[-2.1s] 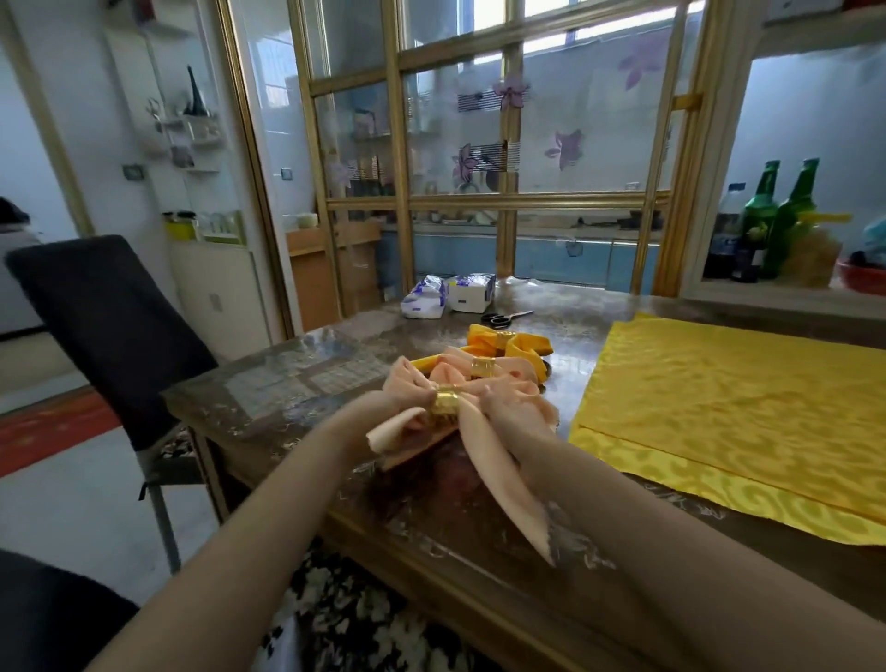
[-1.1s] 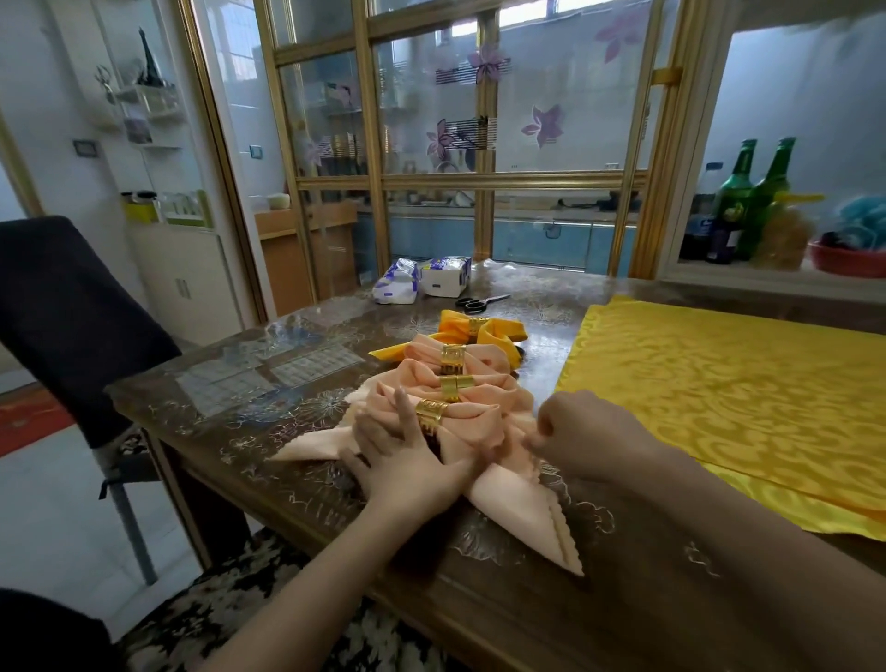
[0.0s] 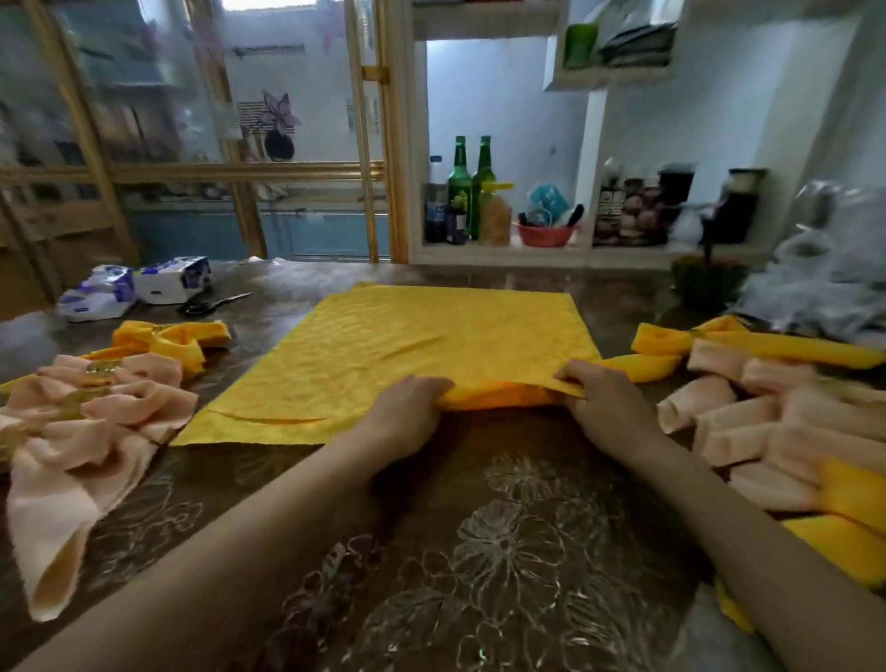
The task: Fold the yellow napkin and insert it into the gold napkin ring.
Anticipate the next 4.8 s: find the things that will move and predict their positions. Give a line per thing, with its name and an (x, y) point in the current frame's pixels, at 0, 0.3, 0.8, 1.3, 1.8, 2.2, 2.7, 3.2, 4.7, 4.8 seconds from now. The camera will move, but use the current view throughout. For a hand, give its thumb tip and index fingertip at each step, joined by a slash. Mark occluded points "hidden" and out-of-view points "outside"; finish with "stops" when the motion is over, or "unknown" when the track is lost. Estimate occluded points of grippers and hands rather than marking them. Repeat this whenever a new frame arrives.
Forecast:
yellow patterned napkin: (436, 346) (462, 352) (468, 399) (462, 401) (452, 433) (443, 491) (429, 416) stops
yellow patterned napkin: (277, 432) (365, 451) (522, 483) (506, 485) (460, 358) stops
left hand: (438, 400)/(451, 381) (444, 370)/(424, 379) (509, 424)/(497, 422) (480, 396)/(468, 405) (490, 469)/(471, 469) (458, 596)/(438, 589) (377, 355)/(350, 312) (385, 477)/(425, 436) (379, 429)/(366, 395) (378, 431)/(363, 396)
right hand: (554, 385)/(548, 380) (570, 348)/(575, 361) (542, 350)/(555, 370) (548, 467)/(546, 425) (600, 490)/(569, 428) (632, 560)/(556, 509) (517, 425)/(512, 391) (541, 419)/(514, 416) (547, 433)/(512, 410) (550, 432)/(514, 410)

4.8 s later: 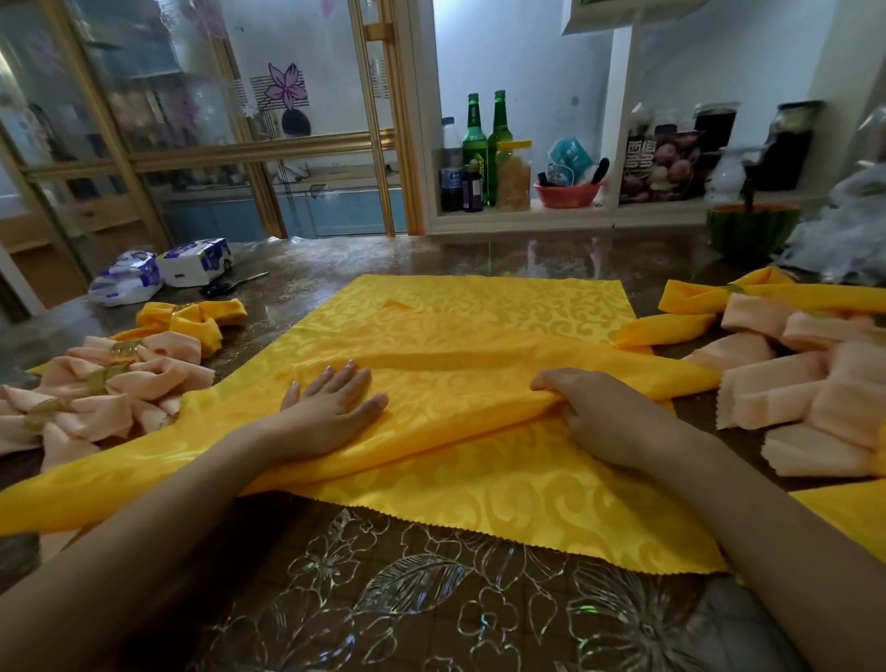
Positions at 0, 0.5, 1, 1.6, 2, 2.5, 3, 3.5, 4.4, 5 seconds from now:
yellow patterned napkin: (436, 381) (436, 370) (412, 421) (421, 471) (409, 470) stops
left hand: (383, 401)/(370, 368) (458, 399)/(481, 376) (447, 491)/(451, 508) (424, 534)/(437, 431) (409, 534)/(430, 423) (488, 579)/(487, 438) (505, 539)/(492, 441) (279, 517)/(280, 452) outside (367, 508)/(362, 448)
right hand: (562, 397)/(523, 376) (557, 396)/(531, 374) (641, 393)/(587, 389) (512, 487)/(486, 425) (476, 532)/(464, 449) (562, 518)/(559, 442) (669, 471)/(625, 398) (262, 523)/(261, 466) (239, 548)/(249, 475) (405, 529)/(405, 458)

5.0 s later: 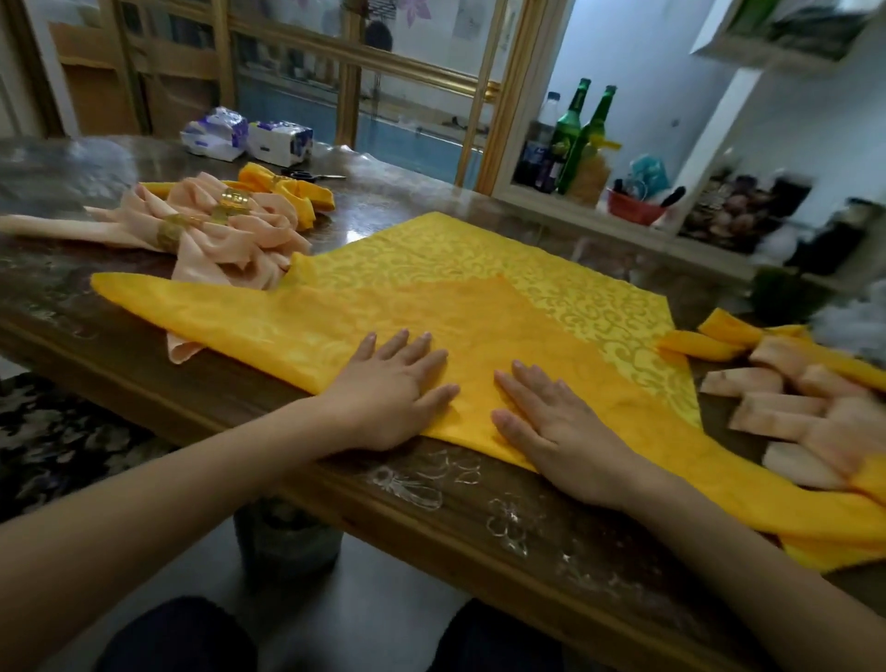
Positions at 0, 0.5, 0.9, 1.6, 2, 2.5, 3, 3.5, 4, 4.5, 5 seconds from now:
yellow patterned napkin: (478, 360) (468, 386) (477, 369) (479, 373) (471, 382) (471, 385) (469, 385) (471, 383) (466, 387) (469, 379) (469, 380)
left hand: (455, 388)/(448, 346) (448, 295)/(420, 283) (452, 287)/(442, 277) (464, 284)/(458, 283) (444, 284)/(464, 281) (477, 297)/(474, 276) (480, 290)/(474, 275) (480, 286)/(486, 286) (484, 302)/(482, 285) (480, 294)/(484, 286) (481, 308)/(478, 306)
right hand: (486, 411)/(485, 364) (515, 325)/(550, 305) (523, 298)/(540, 310) (530, 300)/(534, 308) (543, 312)/(526, 301) (506, 298)/(501, 290) (503, 303)/(514, 304) (514, 309)/(505, 308) (489, 300)/(485, 293) (506, 312)/(502, 300) (480, 304)/(482, 302)

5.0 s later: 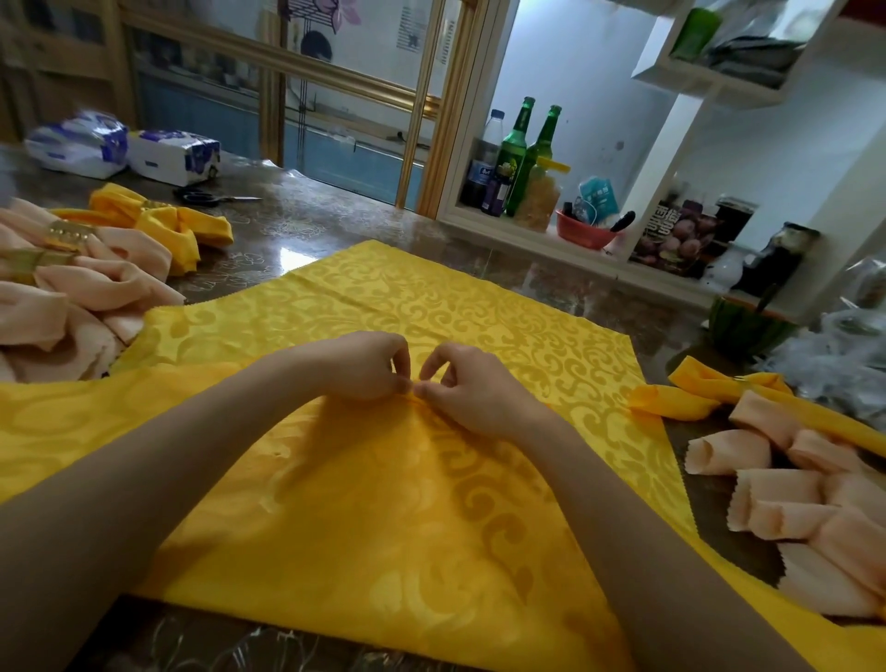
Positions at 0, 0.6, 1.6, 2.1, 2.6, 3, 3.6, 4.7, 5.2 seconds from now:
yellow patterned napkin: (395, 499) (405, 503) (413, 502) (407, 523) (389, 513) (411, 505) (407, 490) (446, 480) (424, 475)
left hand: (415, 378)/(412, 373) (405, 384)/(404, 369) (417, 396)/(412, 380) (413, 394)/(389, 387) (409, 398)/(396, 393) (391, 417)/(398, 403) (410, 413)/(401, 402) (426, 425)/(447, 414) (440, 434)/(438, 425)
right hand: (412, 375)/(417, 369) (459, 407)/(449, 395) (481, 411)/(481, 399) (475, 442)/(469, 426) (435, 426)/(431, 399) (499, 450)/(485, 430) (460, 418)/(458, 391) (498, 444)/(493, 428) (442, 440)/(437, 404)

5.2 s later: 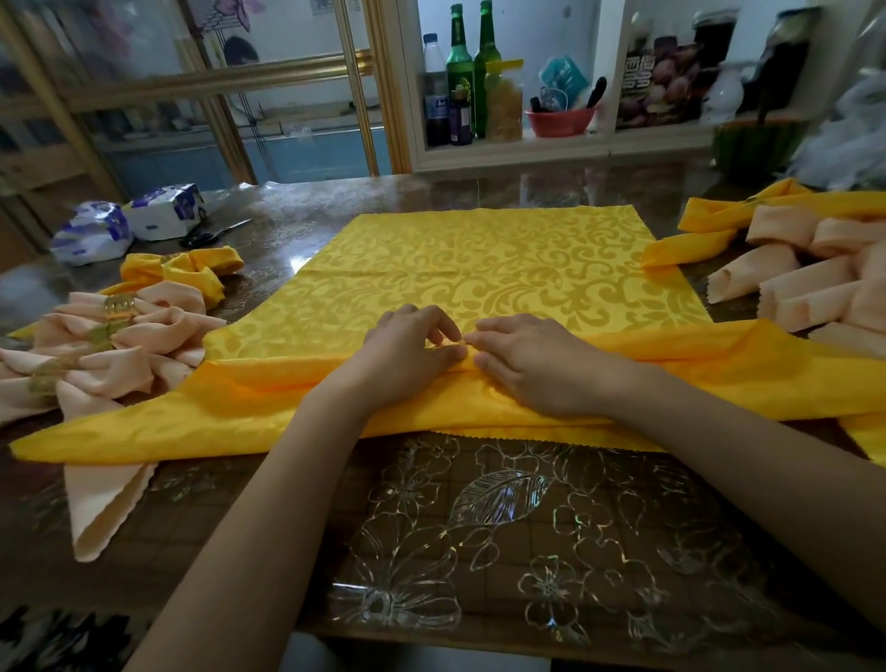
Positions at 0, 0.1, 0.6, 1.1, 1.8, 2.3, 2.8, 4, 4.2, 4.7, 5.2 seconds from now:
yellow patterned napkin: (468, 385) (469, 386) (472, 380) (474, 362) (484, 370) (493, 389) (495, 396) (539, 343) (522, 334) (467, 349) (427, 361)
left hand: (468, 348)/(464, 341) (467, 349)/(467, 343) (430, 344)/(433, 333) (449, 333)/(438, 331) (469, 323)/(455, 342) (491, 352)/(472, 311) (485, 351)/(468, 308) (513, 351)/(497, 353) (491, 294)/(479, 333) (473, 327)/(481, 330) (384, 351)/(355, 349)
right hand: (470, 350)/(459, 326) (471, 350)/(457, 329) (517, 343)/(499, 330) (498, 332)/(499, 337) (506, 363)/(505, 348) (482, 339)/(489, 352) (495, 358)/(508, 325) (624, 320)/(646, 326) (531, 362)/(559, 381) (472, 346)/(445, 322) (452, 351)/(409, 329)

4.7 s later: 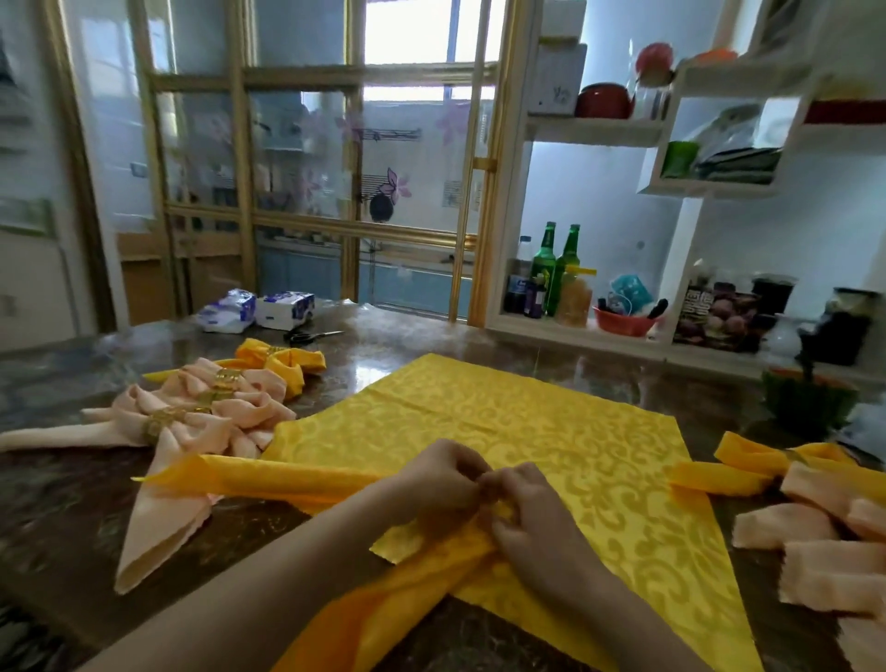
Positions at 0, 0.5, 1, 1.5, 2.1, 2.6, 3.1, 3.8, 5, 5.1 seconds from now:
yellow patterned napkin: (478, 506) (440, 505) (453, 521) (469, 538) (484, 481) (524, 424) (689, 416) (712, 425) (451, 447) (439, 471)
gold napkin ring: hidden hidden hidden hidden hidden hidden hidden hidden (583, 425) (542, 464)
left hand: (489, 487)/(495, 492) (406, 482)/(383, 471) (434, 460)/(434, 483) (467, 542)/(450, 542) (503, 500)/(516, 519) (530, 427)/(554, 403) (731, 407)/(705, 392) (732, 421)/(719, 395) (492, 440)/(452, 421) (477, 465)/(408, 431)
right hand: (482, 505)/(465, 475) (463, 504)/(433, 471) (487, 482)/(458, 492) (465, 524)/(473, 520) (494, 479)/(492, 479) (541, 443)/(547, 430) (720, 452)/(703, 433) (858, 452)/(856, 447) (597, 415)/(591, 419) (552, 448)/(551, 453)

